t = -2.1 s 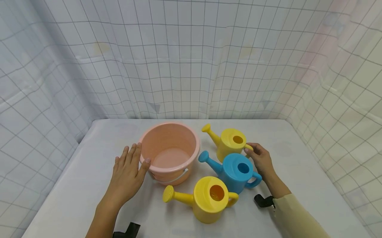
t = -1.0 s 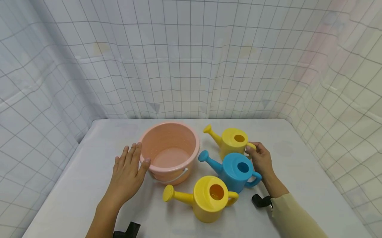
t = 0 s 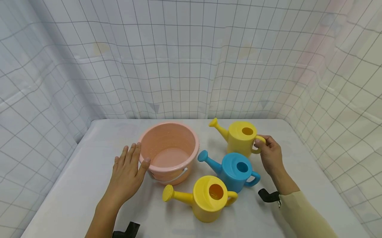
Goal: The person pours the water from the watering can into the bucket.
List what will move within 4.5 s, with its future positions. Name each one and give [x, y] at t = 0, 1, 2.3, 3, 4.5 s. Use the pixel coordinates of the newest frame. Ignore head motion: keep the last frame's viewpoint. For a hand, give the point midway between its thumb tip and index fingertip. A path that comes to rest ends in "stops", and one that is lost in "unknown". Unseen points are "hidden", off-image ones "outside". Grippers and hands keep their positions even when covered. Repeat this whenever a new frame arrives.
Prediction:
yellow plastic watering can: [241, 138] [244, 127] [236, 129] [233, 130] [227, 129]
right hand: [249, 138] [254, 125] [249, 122] [244, 122] [231, 116]

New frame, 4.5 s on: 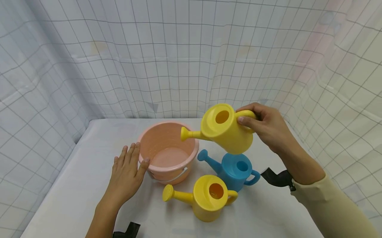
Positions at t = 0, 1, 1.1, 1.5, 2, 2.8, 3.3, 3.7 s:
right hand: [231, 115] [226, 115] [225, 115] [225, 114] [223, 114] [221, 112] stops

